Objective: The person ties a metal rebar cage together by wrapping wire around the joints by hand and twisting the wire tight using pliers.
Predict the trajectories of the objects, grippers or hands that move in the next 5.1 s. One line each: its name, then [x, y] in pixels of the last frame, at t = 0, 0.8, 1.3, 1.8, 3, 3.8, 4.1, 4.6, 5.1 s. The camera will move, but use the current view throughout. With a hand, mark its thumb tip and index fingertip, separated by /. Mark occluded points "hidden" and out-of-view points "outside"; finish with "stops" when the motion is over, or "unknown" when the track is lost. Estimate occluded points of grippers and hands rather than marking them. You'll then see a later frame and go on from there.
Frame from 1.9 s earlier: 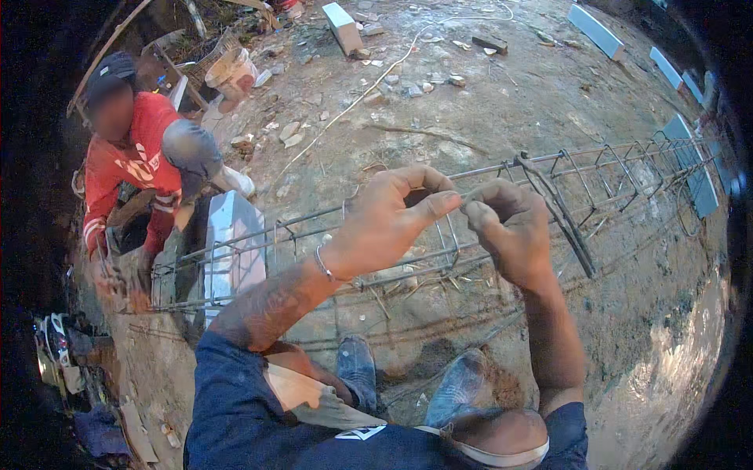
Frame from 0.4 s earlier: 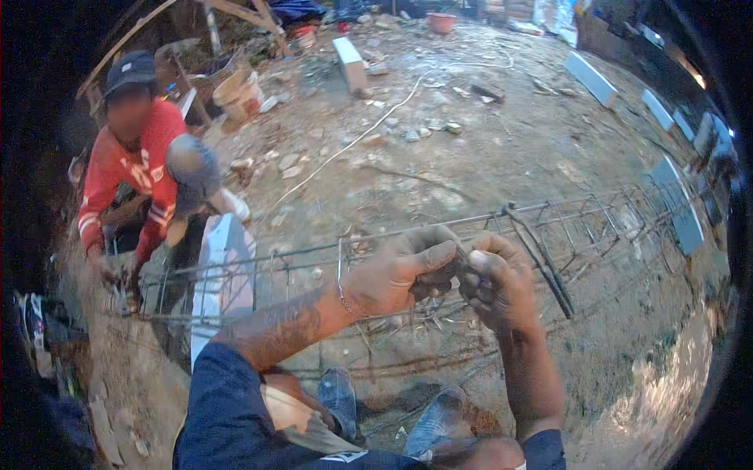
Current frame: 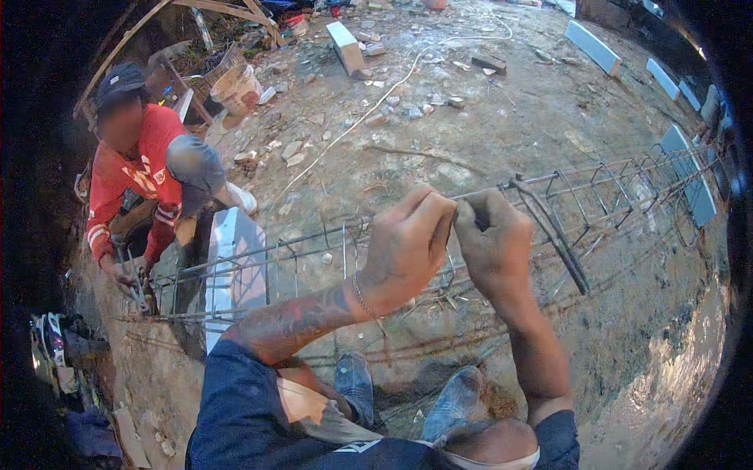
thin tie wire: [455, 202] [462, 223] [463, 226] [449, 226] [494, 232] [487, 239] [505, 242] [525, 267] [479, 244]
left hand: [447, 214]/[445, 211] [449, 204]/[451, 214] [453, 228]/[448, 226] [444, 220]/[444, 225] [476, 241]/[472, 231] [472, 227]/[463, 230] [500, 256]/[487, 259] [507, 280]/[499, 280] [464, 250]/[467, 243]
right hand: [464, 206]/[471, 207] [477, 219]/[478, 234] [474, 231]/[475, 239] [459, 230]/[465, 224] [504, 242]/[499, 239] [494, 234]/[503, 236] [502, 260]/[503, 262] [527, 264]/[526, 277] [484, 244]/[494, 236]

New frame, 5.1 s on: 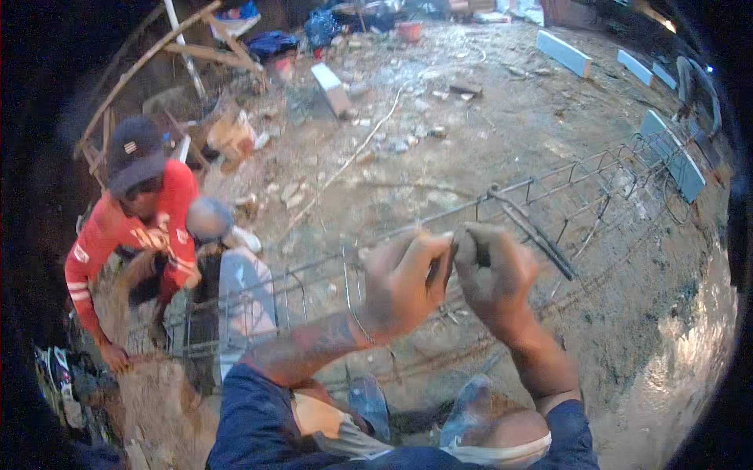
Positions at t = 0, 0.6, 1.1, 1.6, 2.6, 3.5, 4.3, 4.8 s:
long-handled metal pliers: [532, 231] [532, 231] [532, 231] [522, 220] [458, 291] [455, 300] [460, 272] [449, 289]
thin tie wire: [455, 242] [458, 234] [464, 292] [412, 235] [409, 247] [417, 248] [420, 236] [405, 216]
left hand: [444, 249]/[444, 242] [456, 247]/[447, 242] [449, 291]/[450, 298] [409, 237]/[403, 241] [405, 245]/[397, 247] [413, 248]/[412, 255] [414, 235]/[408, 234] [400, 217]/[396, 217]
right hand: [460, 242]/[467, 234] [462, 242]/[472, 248] [472, 307]/[471, 313] [533, 261]/[540, 235] [498, 325]/[495, 315] [458, 361]/[467, 351] [472, 310]/[474, 303] [477, 321]/[464, 297]

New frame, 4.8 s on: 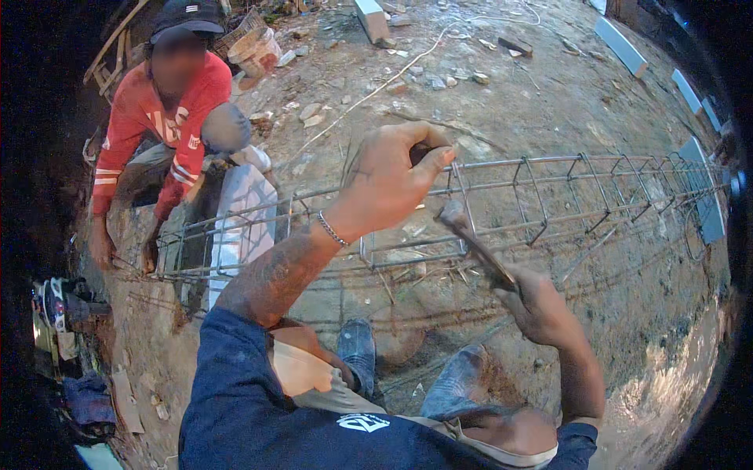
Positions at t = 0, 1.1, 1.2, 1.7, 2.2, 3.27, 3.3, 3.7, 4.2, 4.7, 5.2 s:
long-handled metal pliers: [480, 250] [585, 204] stops
thin tie wire: [454, 155] [466, 162] [470, 164] [464, 154] [453, 149] [476, 241] [478, 242] [486, 202] [546, 212] [543, 213] [539, 122]
left hand: [449, 155]/[442, 154] [453, 151]/[445, 147] [461, 159]/[454, 154] [455, 152]/[450, 159] [443, 148]/[446, 151] [466, 221]/[465, 220] [469, 230]/[469, 230] [473, 202]/[469, 200] [453, 301]/[494, 178] [497, 244]/[501, 173] [354, 179]/[344, 253]
right hand: [502, 294]/[494, 264] [480, 168]/[469, 177] [482, 168]/[471, 180] [499, 178]/[488, 189] [462, 176]/[475, 142] [488, 236]/[485, 235] [489, 247]/[485, 246] [494, 211]/[500, 204] [556, 189]/[547, 200] [556, 193]/[545, 201] [554, 122]/[542, 120]

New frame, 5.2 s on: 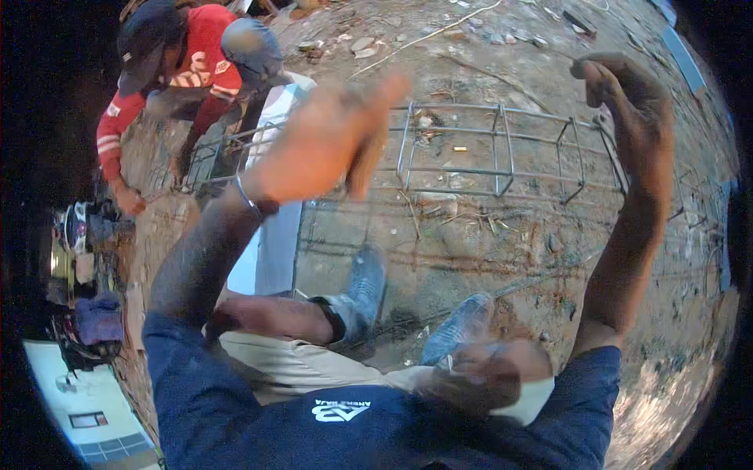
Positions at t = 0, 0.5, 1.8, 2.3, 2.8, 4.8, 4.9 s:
thin tie wire: [573, 65] hidden [516, 223] [486, 195] [498, 178] stops
left hand: [385, 75]/[366, 150] [566, 327]/[535, 332] [516, 188]/[486, 188] [486, 189]/[472, 149] [503, 166]/[496, 159] [483, 172]/[469, 175] [479, 169]/[481, 175]
right hand: [587, 66]/[577, 65] [495, 271]/[480, 230] [518, 241]/[515, 239] [494, 196]/[496, 194] [496, 187]/[498, 176] [510, 175]/[508, 183] [505, 176]/[502, 179]

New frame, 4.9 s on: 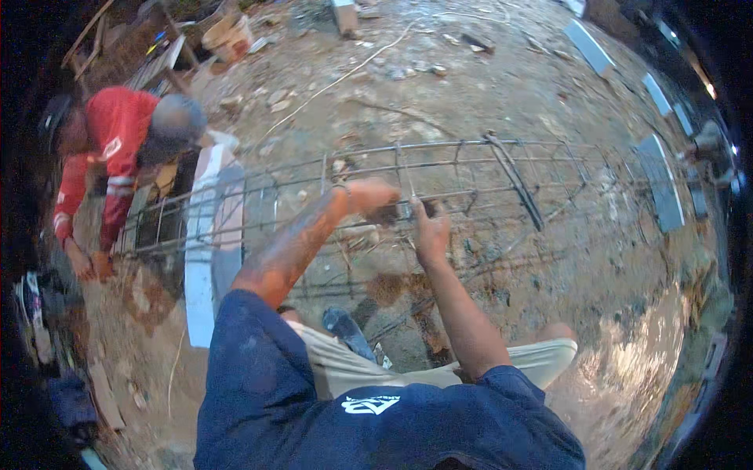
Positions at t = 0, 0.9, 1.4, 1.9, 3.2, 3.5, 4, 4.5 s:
long-handled metal pliers: [515, 179] [515, 179] [515, 179] [515, 179] [498, 167] [511, 161] [441, 267] [440, 261]
thin tie wire: [408, 203] [405, 202] [413, 208] [402, 186] [401, 205] [401, 203] [389, 214] [381, 230]
left hand: [392, 199]/[395, 203] [400, 197]/[394, 202] [400, 205]/[401, 200] [407, 195]/[402, 190] [404, 203]/[400, 203] [409, 208]/[408, 196] [393, 211]/[398, 202] [402, 223]/[404, 211]
right hand: [414, 200]/[413, 203] [407, 203]/[413, 205] [424, 215]/[424, 212] [407, 165]/[409, 168] [513, 199]/[513, 182] [519, 187]/[524, 176] [460, 288]/[452, 274] [451, 278]/[445, 269]

